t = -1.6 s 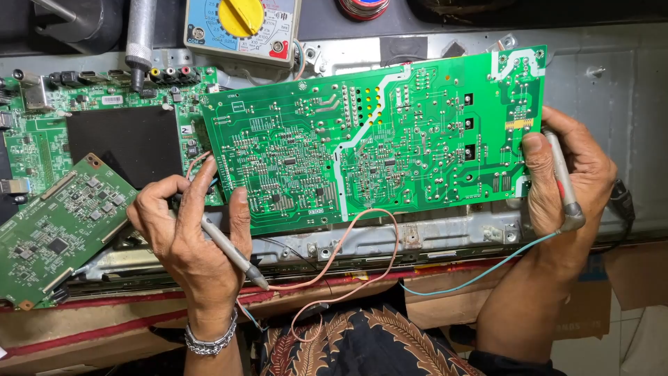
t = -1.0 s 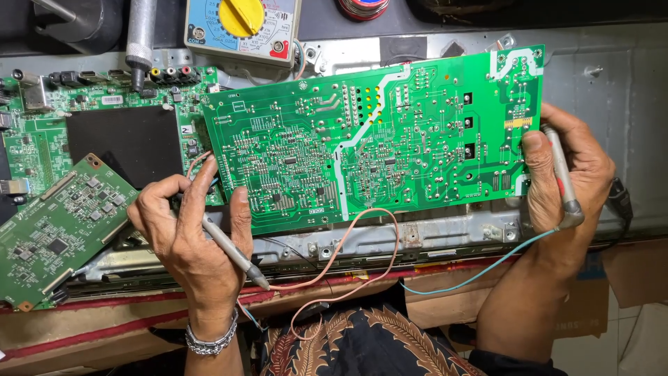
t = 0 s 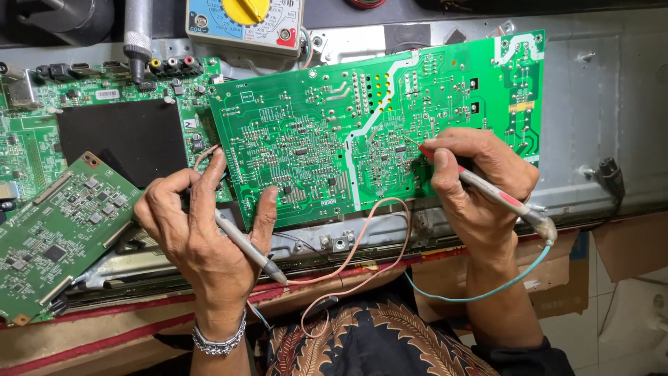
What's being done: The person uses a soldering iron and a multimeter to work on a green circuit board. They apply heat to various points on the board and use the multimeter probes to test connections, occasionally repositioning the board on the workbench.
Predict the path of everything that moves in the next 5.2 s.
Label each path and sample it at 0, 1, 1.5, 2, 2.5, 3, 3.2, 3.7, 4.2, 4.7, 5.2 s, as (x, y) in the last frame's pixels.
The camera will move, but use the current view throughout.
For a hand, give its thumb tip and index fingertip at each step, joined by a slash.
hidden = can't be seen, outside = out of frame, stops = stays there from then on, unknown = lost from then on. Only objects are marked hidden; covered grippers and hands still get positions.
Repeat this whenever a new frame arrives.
red-tipped probe with blue lead: (486, 188) (497, 187) (498, 185) (501, 185) (507, 187) (506, 193) (505, 194) (505, 194) (471, 223) stops
right hand: (442, 149)/(433, 148) (452, 145)/(436, 148) (454, 144)/(438, 144) (455, 143)/(437, 146) (469, 147)/(442, 152) (467, 153)/(439, 162) (466, 153)/(438, 162) (465, 150)/(436, 164) (447, 173)/(430, 172) stops

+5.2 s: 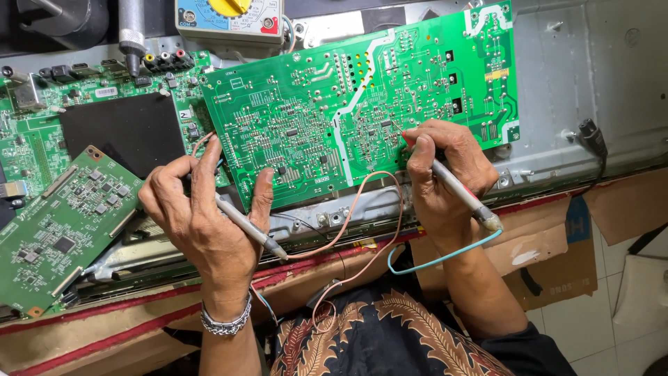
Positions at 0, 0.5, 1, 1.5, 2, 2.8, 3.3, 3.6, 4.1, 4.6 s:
large green circuit board: (363, 107) (364, 106) (365, 106) (366, 108) (368, 120) (369, 117) stops
red-tipped probe with blue lead: (452, 182) (456, 179) (459, 179) (463, 178) (470, 176) (494, 132) (489, 131) stops
left hand: (267, 167)/(214, 139) (267, 167)/(214, 137) (268, 168)/(217, 137) (272, 168)/(217, 140) (278, 176)/(218, 149) stops
right hand: (428, 136)/(415, 138) (428, 134)/(413, 135) (430, 132)/(413, 135) (432, 134)/(416, 138) (433, 142)/(418, 145) (433, 127)/(427, 123) (424, 127)/(421, 124) stops

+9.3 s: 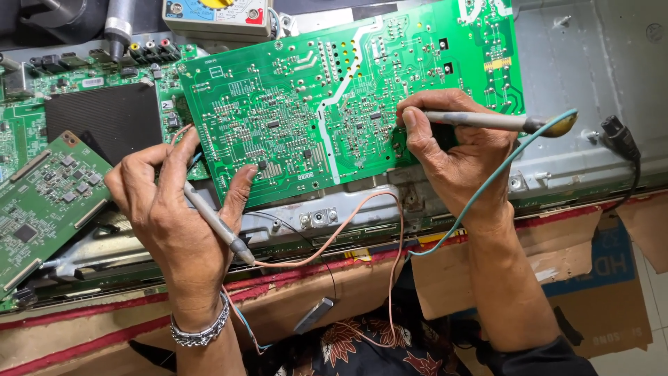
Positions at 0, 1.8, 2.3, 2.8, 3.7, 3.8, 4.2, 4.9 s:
red-tipped probe with blue lead: (484, 120) (507, 126) (508, 140) (503, 140) (568, 92) (553, 94) (538, 100) (538, 88)
grey probe with pink lead: (212, 217) hidden hidden hidden (226, 217) (230, 217) (235, 211) (227, 199)
left hand: (255, 163)/(192, 130) (252, 374)/(273, 352) unknown
right hand: (408, 110)/(405, 108) (473, 91)/(466, 67) (477, 100)/(469, 76) (469, 99)/(466, 75) (553, 44)/(558, 20) (538, 49)/(542, 31) (515, 55)/(516, 37) (511, 52)/(521, 29)

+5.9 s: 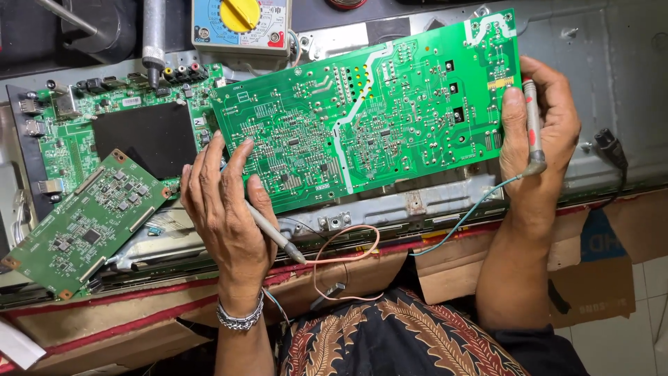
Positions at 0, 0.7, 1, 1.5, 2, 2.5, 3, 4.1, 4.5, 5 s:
red-tipped probe with blue lead: (533, 124) (451, 179) (455, 183) (451, 182) (459, 183) stops
right hand: (515, 88)/(519, 63) (413, 148)/(420, 132) (408, 149)/(408, 145) (402, 152)/(404, 145) (415, 147)/(413, 142) stops

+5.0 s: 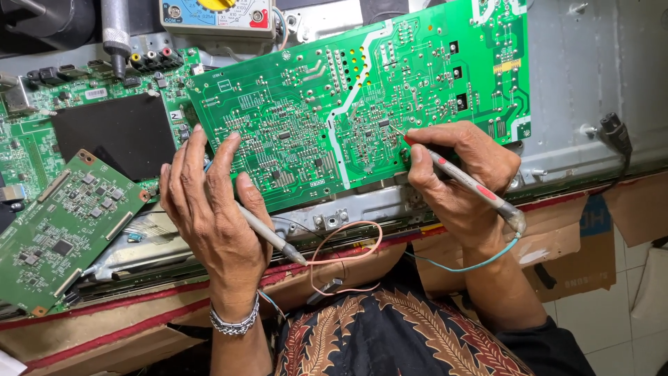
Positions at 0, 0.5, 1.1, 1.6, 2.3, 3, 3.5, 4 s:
red-tipped probe with blue lead: (463, 179) (462, 180) (462, 180) (462, 178) (531, 163) (494, 157) (485, 158) (496, 162)
right hand: (419, 142)/(413, 136) (411, 143)/(406, 137) (411, 144)/(406, 137) (411, 145)/(406, 140) (475, 138)/(461, 124) (431, 128)/(423, 126) (424, 131)/(417, 129) (432, 132)/(423, 128)

